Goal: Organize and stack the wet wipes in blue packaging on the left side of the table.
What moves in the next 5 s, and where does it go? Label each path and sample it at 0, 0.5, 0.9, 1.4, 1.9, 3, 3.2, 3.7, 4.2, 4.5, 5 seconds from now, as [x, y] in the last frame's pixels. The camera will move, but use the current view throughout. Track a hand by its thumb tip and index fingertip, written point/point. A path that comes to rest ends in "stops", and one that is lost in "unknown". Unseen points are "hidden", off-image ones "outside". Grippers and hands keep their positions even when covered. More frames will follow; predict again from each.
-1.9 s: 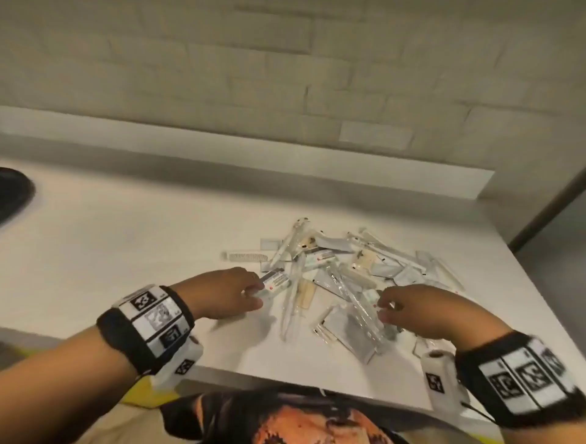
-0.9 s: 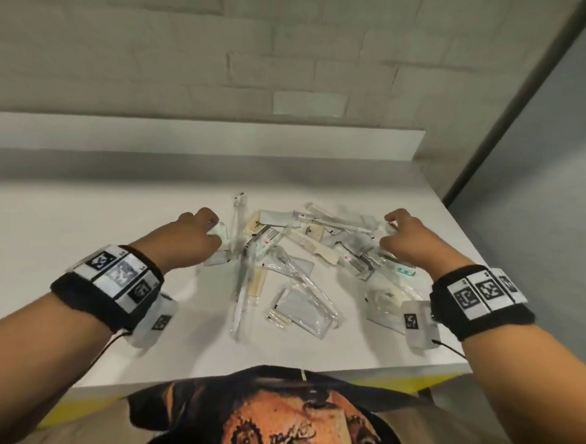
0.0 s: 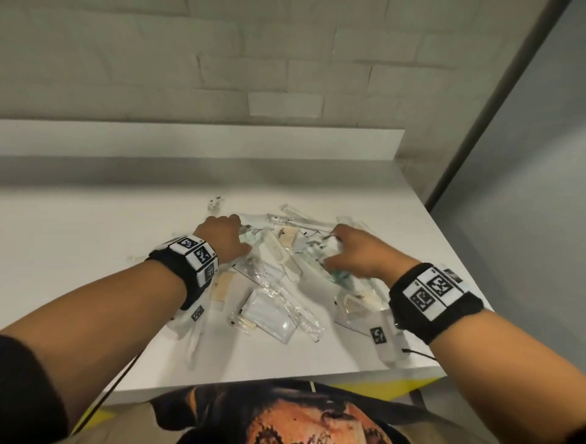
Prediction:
teal wet wipes pack: [179, 255] [184, 253] [163, 240] [148, 239] [110, 272] [83, 257] [99, 261] [98, 266] [82, 267] stops
teal wet wipes pack: [250, 236] [178, 216] [163, 234] [161, 232] [131, 262] [128, 245] [133, 243] [124, 250] [110, 252] stops
teal wet wipes pack: hidden hidden hidden hidden hidden hidden hidden [156, 220] [136, 234] stops
teal wet wipes pack: hidden hidden hidden hidden hidden hidden [190, 241] [190, 241] [190, 241] [190, 241] [178, 223]
teal wet wipes pack: [322, 256] [311, 250] [306, 248] [154, 287] [181, 251] [158, 252] [153, 252] stops
left hand: [250, 244]/[236, 226] [184, 225]/[159, 210] [166, 246]/[150, 232] [165, 247]/[159, 222] [137, 283]/[149, 251] [135, 241]/[150, 237] [136, 268]/[155, 232] [124, 287]/[145, 241] [123, 267]/[129, 224] [150, 259]/[156, 222] [135, 252]/[140, 225]
right hand: [328, 262]/[329, 241] [313, 261]/[317, 239] [316, 269]/[315, 238] [178, 296]/[167, 268] [189, 269]/[194, 219] [142, 278]/[148, 258] [167, 230]/[182, 212] [167, 224]/[174, 212] [153, 223]/[149, 223] [202, 238]/[210, 219] [204, 241]/[205, 223]

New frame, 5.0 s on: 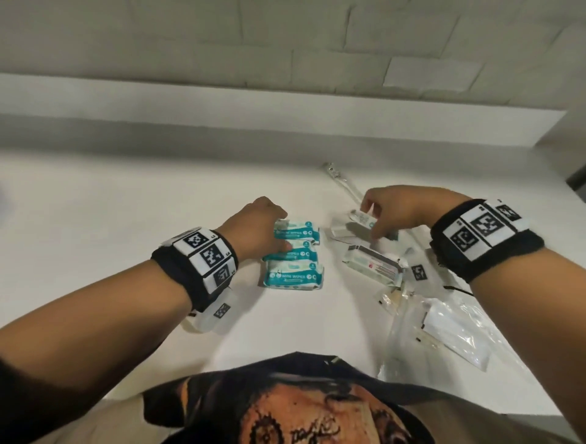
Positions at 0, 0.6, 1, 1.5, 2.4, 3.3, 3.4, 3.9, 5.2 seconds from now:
teal wet wipes pack: [294, 276] [294, 276] [294, 276] [294, 276] [294, 276] [294, 276] [294, 276] [294, 276] [305, 294]
teal wet wipes pack: [368, 222] [292, 208] [305, 178] [301, 213] [301, 213] [301, 213] [301, 213] [301, 213] [289, 214]
teal wet wipes pack: [373, 265] [373, 265] [373, 265] [373, 265] [320, 235] [318, 261] [318, 261] [308, 192] [288, 199]
left hand: [293, 246]/[286, 213] [278, 239]/[273, 190] [279, 240]/[280, 223] [284, 236]/[286, 217] [283, 219]/[294, 215] [288, 228]/[292, 213] [288, 229]/[292, 212] [287, 228]/[292, 212] [297, 300]/[314, 271]
right hand: [373, 240]/[366, 217] [300, 204]/[294, 199] [306, 175]/[299, 152] [310, 199]/[302, 189] [332, 240]/[317, 215] [299, 217]/[335, 234] [293, 244]/[327, 251] [313, 206]/[315, 191] [306, 222]/[296, 201]

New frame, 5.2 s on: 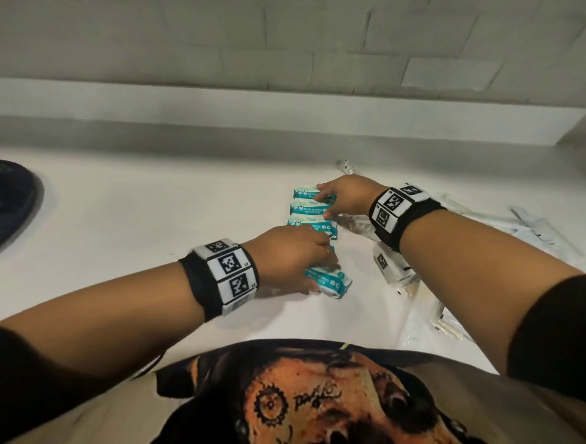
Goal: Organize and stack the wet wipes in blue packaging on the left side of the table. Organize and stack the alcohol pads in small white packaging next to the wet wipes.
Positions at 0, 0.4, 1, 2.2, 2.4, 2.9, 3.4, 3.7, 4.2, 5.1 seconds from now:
teal wet wipes pack: [328, 280] [312, 265] [316, 212] [304, 176] [304, 176] [303, 173] [298, 172] [304, 173] stops
teal wet wipes pack: hidden [319, 244] [320, 201] [304, 163] [303, 162] [305, 158] [298, 159] [305, 161] stops
teal wet wipes pack: [312, 227] [312, 227] [316, 187] [305, 148] stops
teal wet wipes pack: [309, 209] [310, 208] [305, 173] [305, 135] [306, 135] [306, 132] [307, 135] stops
teal wet wipes pack: [309, 194] [308, 194] [304, 158] [306, 123] [306, 123] [306, 124] [307, 131] stops
left hand: [319, 287]/[334, 261] [305, 271]/[310, 247] [311, 217]/[312, 202] [289, 100]/[308, 127] [284, 103]/[302, 126] [282, 116]/[309, 139] [284, 116]/[308, 137] [286, 107]/[306, 135] [302, 105]/[300, 130] [381, 234]/[380, 206]
right hand: [326, 216]/[315, 197] [323, 218]/[315, 197] [320, 181]/[310, 167] [325, 112]/[313, 129] [330, 110]/[320, 123] [325, 123]/[315, 131] [302, 177]/[304, 145] [319, 138]/[319, 128] [325, 134]/[322, 133] [500, 297]/[491, 271]

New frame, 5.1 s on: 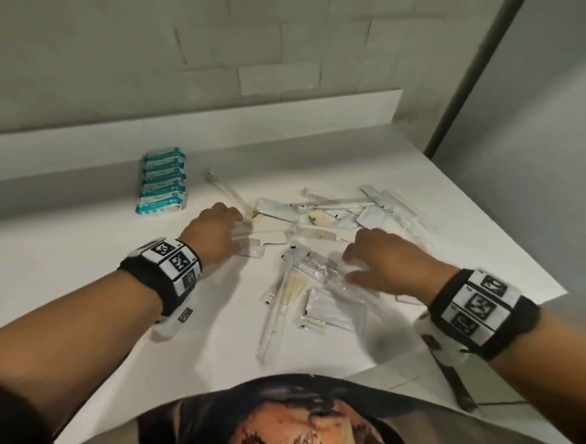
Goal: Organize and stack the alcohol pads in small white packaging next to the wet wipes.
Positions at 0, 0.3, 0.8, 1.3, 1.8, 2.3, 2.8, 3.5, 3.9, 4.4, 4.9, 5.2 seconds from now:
bunch of white alcohol pads: hidden hidden [250, 240] [261, 237] [296, 206] [318, 220] [395, 230] [401, 233] [349, 203] [291, 172] [272, 181] [285, 209]
bunch of white alcohol pads: hidden hidden [324, 238] [310, 243] [392, 200] [392, 202] [386, 189] [459, 212] [410, 199] [329, 219] [360, 198] [347, 186]
wrapped white comb: [259, 238] [252, 250] [245, 271] hidden hidden hidden hidden hidden hidden hidden hidden hidden
toothbrush in clear wrapper: [339, 282] [331, 253] [329, 249] [326, 246] stops
large flat white sachet: [336, 309] [354, 285] hidden hidden hidden hidden hidden hidden hidden hidden hidden hidden
left hand: [244, 248]/[241, 219] [253, 241]/[228, 252] [260, 258]/[243, 236] [260, 244]/[247, 238] [289, 211]/[280, 207] [316, 225]/[317, 225] [387, 229]/[389, 225] [396, 230]/[389, 229] [346, 203]/[335, 203] [291, 169]/[278, 177] [273, 183]/[261, 188] [284, 220]/[278, 198]
right hand: [345, 278]/[340, 255] [343, 284]/[344, 265] [343, 236]/[345, 239] [331, 258]/[313, 229] [400, 213]/[399, 207] [408, 209]/[402, 207] [394, 200]/[391, 190] [463, 237]/[459, 232] [417, 214]/[410, 209] [350, 223]/[321, 209] [373, 210]/[366, 208] [353, 203]/[348, 195]

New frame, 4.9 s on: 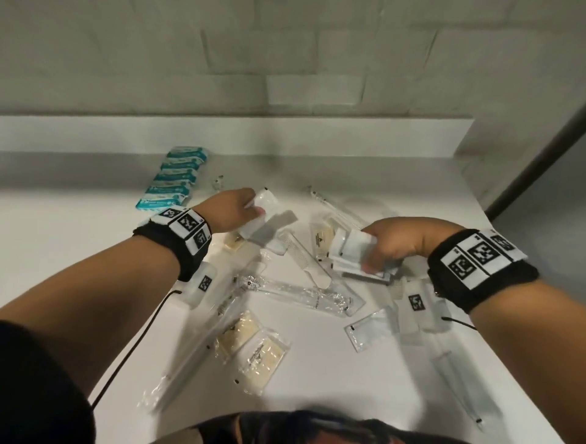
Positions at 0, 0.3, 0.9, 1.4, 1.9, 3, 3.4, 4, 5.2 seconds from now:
bunch of white alcohol pads: [264, 207] [275, 239] [298, 189] [245, 200] [196, 204] [242, 193] [241, 179] [244, 173] [244, 220]
bunch of white alcohol pads: [357, 252] [344, 233] [323, 195] [293, 193] [246, 221] [307, 218] [352, 179] [296, 207] [292, 217]
left hand: [263, 209]/[250, 212] [268, 251]/[272, 225] [300, 163]/[333, 179] [258, 192]/[280, 194] [227, 230]/[231, 208] [253, 167]/[274, 184] [270, 193]/[273, 183] [272, 189]/[273, 179] [264, 223]/[279, 220]
right hand: [368, 271]/[361, 266] [345, 256]/[345, 243] [314, 186]/[308, 189] [304, 200]/[277, 189] [238, 204]/[243, 176] [326, 199]/[309, 184] [375, 160]/[367, 152] [289, 223]/[295, 184] [283, 212]/[280, 204]

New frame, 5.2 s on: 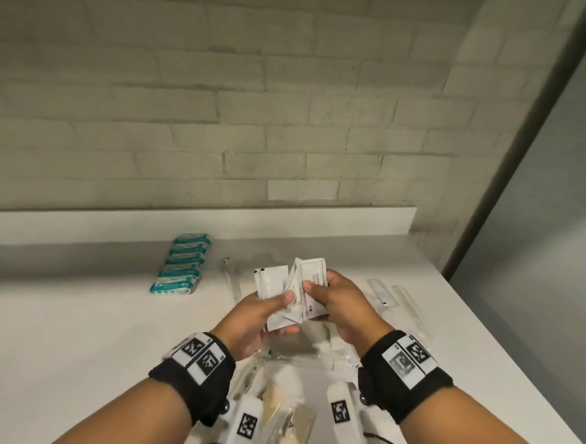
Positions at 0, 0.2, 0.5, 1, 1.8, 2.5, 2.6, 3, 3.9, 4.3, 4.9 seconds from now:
bunch of white alcohol pads: [275, 291] [264, 289] [261, 281] [245, 270] [256, 266] [265, 283] [258, 275] [229, 254] [261, 257] [270, 275] [277, 297]
bunch of white alcohol pads: [311, 287] [310, 285] [296, 289] [289, 290] [300, 259] [300, 271] [296, 274] [326, 284] [296, 282] [317, 287] [299, 283]
left hand: [293, 292]/[301, 290] [273, 290]/[284, 286] [283, 285]/[289, 282] [273, 274]/[275, 274] [281, 272]/[285, 269] [270, 261]/[290, 277] [269, 259]/[284, 272] [255, 263]/[252, 253] [273, 252]/[278, 272] [269, 283]/[269, 273] [286, 289]/[287, 277]
right hand: [304, 283]/[300, 277] [306, 281]/[308, 268] [289, 286]/[287, 273] [301, 294]/[289, 277] [296, 261]/[294, 257] [295, 277]/[292, 263] [300, 279]/[293, 270] [320, 283]/[317, 274] [290, 282]/[284, 265] [314, 284]/[308, 271] [293, 283]/[281, 267]

